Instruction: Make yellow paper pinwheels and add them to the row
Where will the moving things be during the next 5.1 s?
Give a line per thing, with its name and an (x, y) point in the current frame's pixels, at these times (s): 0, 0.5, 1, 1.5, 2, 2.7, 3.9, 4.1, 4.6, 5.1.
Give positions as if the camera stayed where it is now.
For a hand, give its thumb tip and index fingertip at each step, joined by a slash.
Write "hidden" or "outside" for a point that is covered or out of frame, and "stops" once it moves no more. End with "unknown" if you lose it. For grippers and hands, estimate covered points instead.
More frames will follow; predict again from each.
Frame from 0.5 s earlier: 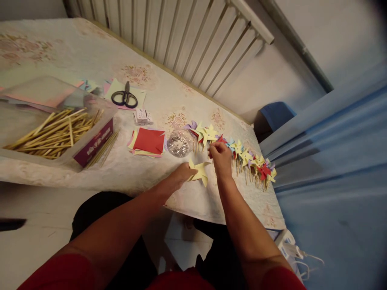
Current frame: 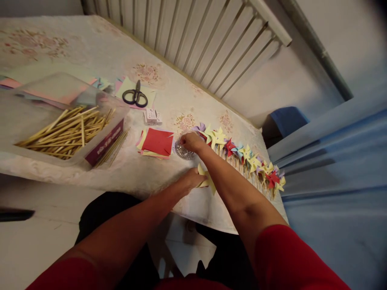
yellow paper pinwheel: (205, 179) (205, 178) (208, 176) (206, 175) (206, 174) (207, 174) (208, 175) (208, 175) (208, 174) (212, 174)
small metal thumbtack: hidden hidden (219, 162) (213, 200) hidden hidden hidden hidden hidden hidden
right hand: (185, 144)/(183, 145) (187, 143)/(184, 145) (219, 162)/(222, 165) (216, 203)/(213, 205) (214, 200)/(210, 201) (215, 198)/(211, 200) (218, 191)/(216, 195) (216, 192)/(215, 196) stops

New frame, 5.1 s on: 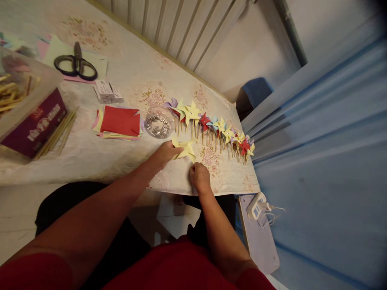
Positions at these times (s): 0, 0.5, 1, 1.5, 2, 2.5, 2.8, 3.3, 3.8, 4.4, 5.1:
small metal thumbtack: hidden (201, 164) (186, 151) (185, 152) hidden hidden hidden hidden hidden hidden hidden
right hand: (194, 168)/(192, 170) (201, 164)/(200, 166) (188, 152)/(186, 155) (187, 152)/(185, 155) (187, 152)/(186, 156) (186, 153)/(186, 157) (185, 154)/(184, 157) (185, 153)/(190, 151) (184, 154)/(186, 157) (185, 155)/(187, 158) (190, 156)/(189, 160)

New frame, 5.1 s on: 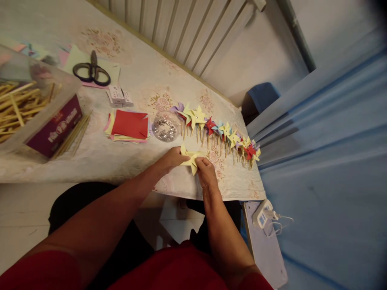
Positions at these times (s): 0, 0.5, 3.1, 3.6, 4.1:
thin wooden stick: hidden hidden (76, 137) (74, 153) (203, 157)
right hand: (196, 159)/(195, 163) (200, 165)/(195, 166) (72, 158)/(74, 159) (57, 186)/(63, 188) (212, 170)/(214, 171)

